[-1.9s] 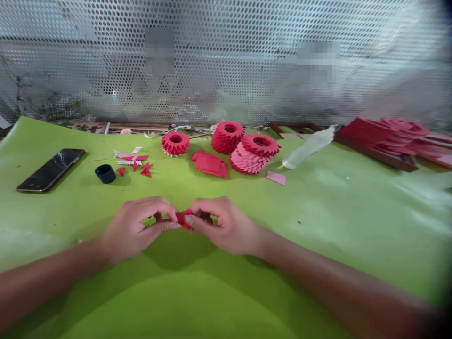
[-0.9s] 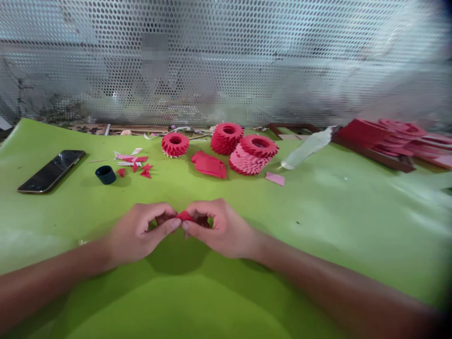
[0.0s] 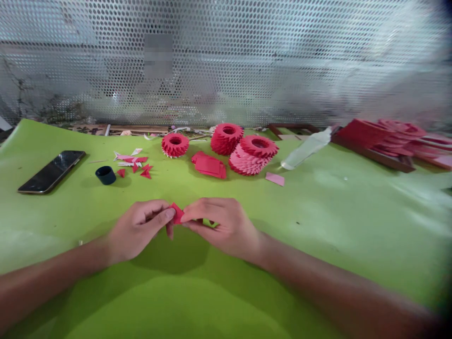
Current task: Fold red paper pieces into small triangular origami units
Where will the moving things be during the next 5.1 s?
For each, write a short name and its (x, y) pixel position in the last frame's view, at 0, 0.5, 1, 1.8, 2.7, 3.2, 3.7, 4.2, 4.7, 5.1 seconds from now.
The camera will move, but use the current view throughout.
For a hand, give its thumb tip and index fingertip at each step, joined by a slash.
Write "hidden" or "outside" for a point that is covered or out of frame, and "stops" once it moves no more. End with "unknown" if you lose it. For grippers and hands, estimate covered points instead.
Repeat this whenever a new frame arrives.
small folded red paper unit: (177, 214) (178, 206) (177, 210) (176, 217) (182, 214) (179, 223) (183, 225) (166, 188) (127, 177) (127, 177)
left hand: (175, 211)/(172, 231) (176, 212)/(177, 225) (179, 218)/(177, 232) (177, 220)/(175, 235) (179, 223)/(172, 240) (182, 231)/(173, 245) (180, 225)/(169, 243) (166, 195)/(164, 212) (165, 199)/(171, 199) (169, 212)/(176, 214)
right hand: (183, 222)/(178, 226) (182, 208)/(184, 205) (184, 215)/(174, 208) (181, 223)/(174, 215) (180, 218)/(193, 228) (179, 224)/(193, 238) (185, 216)/(190, 228) (189, 209)/(194, 220) (209, 173)/(209, 165) (208, 175)/(209, 168)

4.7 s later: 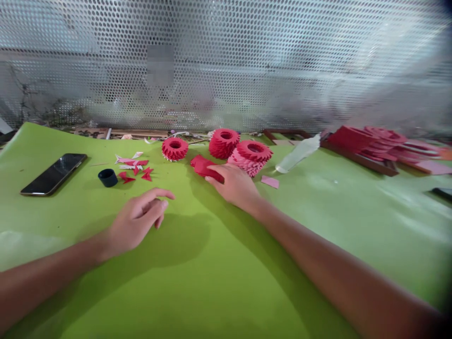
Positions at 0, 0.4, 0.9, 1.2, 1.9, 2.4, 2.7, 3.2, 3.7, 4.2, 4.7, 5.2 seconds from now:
red paper rectangle: hidden hidden (205, 164) (207, 164) (184, 219) (179, 213) (178, 213) (179, 212) (186, 204) (190, 198) (192, 195) (183, 207)
left hand: (167, 201)/(172, 201) (171, 212)/(177, 215) (173, 214)/(178, 218) (174, 218)/(179, 216) (180, 226)/(180, 227) (176, 214)/(175, 215) (176, 211)/(179, 210) (175, 209)/(178, 210) (168, 196)/(163, 182) (168, 199)/(169, 189) (174, 205)/(163, 189) (181, 212)/(177, 212)
right hand: (208, 176)/(208, 168) (207, 178)/(208, 171) (217, 172)/(211, 171) (216, 163)/(214, 166) (187, 210)/(184, 216) (182, 218)/(173, 214) (186, 211)/(174, 208) (182, 212)/(176, 211) (184, 208)/(190, 220) (188, 202)/(191, 211) (190, 198)/(193, 208) (182, 213)/(189, 222)

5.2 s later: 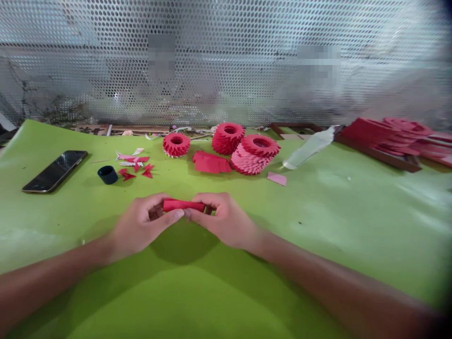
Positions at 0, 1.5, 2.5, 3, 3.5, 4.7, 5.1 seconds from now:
red paper rectangle: (184, 205) (188, 200) (191, 213) (177, 233) (181, 223) (181, 208) (180, 210)
left hand: (181, 210)/(178, 211) (172, 199)/(171, 202) (174, 208)/(173, 229) (180, 218)/(177, 224) (177, 217)/(180, 226) (173, 208)/(175, 207) (174, 208)/(175, 208)
right hand: (182, 212)/(190, 221) (187, 203)/(193, 213) (188, 216)/(184, 218) (182, 242)/(175, 241) (188, 223)/(187, 231) (182, 210)/(181, 211) (186, 206)/(184, 210)

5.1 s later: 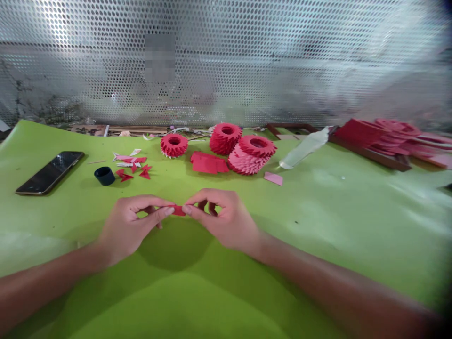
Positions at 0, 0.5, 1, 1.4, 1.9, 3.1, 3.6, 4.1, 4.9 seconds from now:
left hand: (172, 208)/(172, 208) (174, 210)/(175, 215) (176, 211)/(172, 218) (174, 208)/(169, 216) (171, 205)/(166, 211) (171, 213)/(167, 211) (175, 237)/(180, 220) (176, 236)/(181, 215) (177, 242)/(183, 222)
right hand: (184, 207)/(182, 211) (184, 209)/(181, 211) (182, 205)/(179, 211) (185, 202)/(178, 208) (184, 204)/(178, 209) (187, 210)/(185, 209) (189, 217)/(185, 216) (185, 211)/(188, 211) (181, 212)/(186, 207)

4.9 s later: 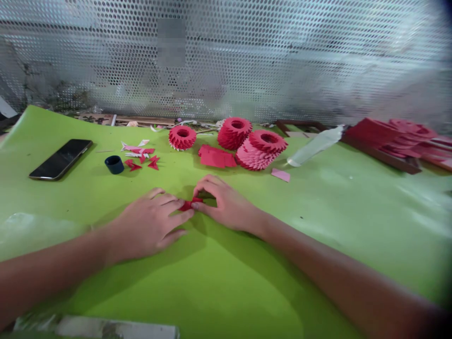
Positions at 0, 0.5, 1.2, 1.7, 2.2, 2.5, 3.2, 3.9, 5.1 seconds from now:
red paper rectangle: (189, 204) (188, 205) (188, 195) (190, 203) (185, 214) (187, 220) (187, 220) (187, 216) (184, 206)
left hand: (186, 231)/(191, 213) (185, 228)/(190, 215) (183, 216)/(183, 207) (191, 207)/(187, 220) (188, 207)/(178, 223) (186, 207)/(178, 225) (186, 208)/(181, 226) (186, 208)/(183, 221) (182, 205)/(179, 207)
right hand: (190, 203)/(195, 199) (189, 203)/(194, 198) (192, 198)/(198, 200) (189, 206)/(187, 201) (200, 208)/(192, 210) (198, 218)/(191, 216) (185, 217)/(192, 223) (187, 217)/(189, 222) (196, 218)/(189, 217)

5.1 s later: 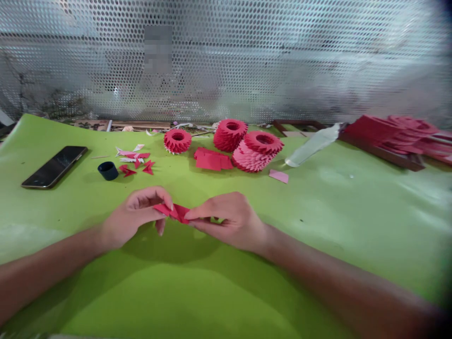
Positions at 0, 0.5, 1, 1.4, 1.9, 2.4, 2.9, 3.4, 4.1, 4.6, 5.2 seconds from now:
red paper rectangle: (176, 213) (175, 208) (182, 208) (182, 216) (182, 212) (183, 219) (185, 223) (186, 222) (180, 214) stops
left hand: (174, 211)/(171, 213) (172, 210)/(173, 211) (183, 212)/(176, 231) (181, 217)/(166, 235) (180, 212)/(173, 227) (182, 222)/(173, 230) (178, 222)/(181, 223) (176, 218)/(172, 223) (175, 213)/(171, 227) (178, 218)/(169, 235) (175, 216)/(165, 235)
right hand: (188, 225)/(181, 223) (184, 216)/(182, 214) (180, 221)/(182, 197) (181, 213)/(186, 223) (178, 210)/(184, 221) (178, 218)/(183, 223) (179, 222)/(187, 227) (181, 230)/(184, 229) (189, 203)/(186, 221) (185, 203)/(191, 221) (183, 208)/(186, 221)

